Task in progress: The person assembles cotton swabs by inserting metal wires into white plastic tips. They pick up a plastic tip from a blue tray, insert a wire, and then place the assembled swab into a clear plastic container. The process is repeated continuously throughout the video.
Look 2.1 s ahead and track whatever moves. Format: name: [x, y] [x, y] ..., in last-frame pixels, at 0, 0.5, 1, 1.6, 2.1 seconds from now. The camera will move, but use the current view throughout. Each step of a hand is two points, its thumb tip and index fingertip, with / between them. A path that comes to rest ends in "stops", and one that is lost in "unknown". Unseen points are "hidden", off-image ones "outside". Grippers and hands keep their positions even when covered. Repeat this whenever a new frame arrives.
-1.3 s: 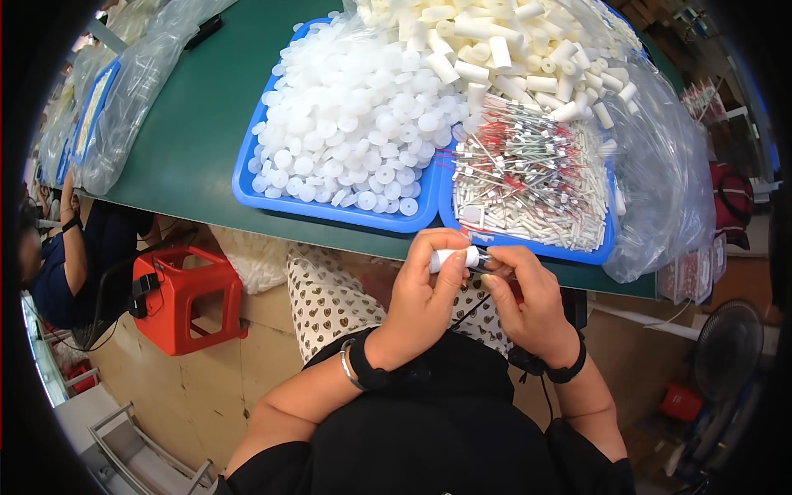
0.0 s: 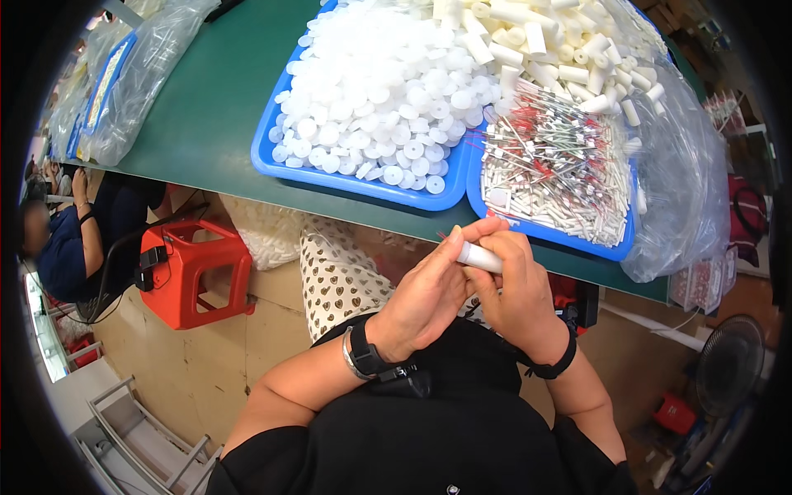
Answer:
white cylindrical swab with wire: [480, 257] [463, 260] [450, 275] hidden hidden
left hand: [460, 230]/[500, 224] [437, 229]/[485, 223] [421, 240]/[466, 236] [387, 248]/[402, 253] [446, 180]/[452, 160]
right hand: [469, 267]/[484, 240] [458, 267]/[465, 255] [463, 260]/[442, 287] [433, 280]/[445, 252] [533, 183]/[530, 175]

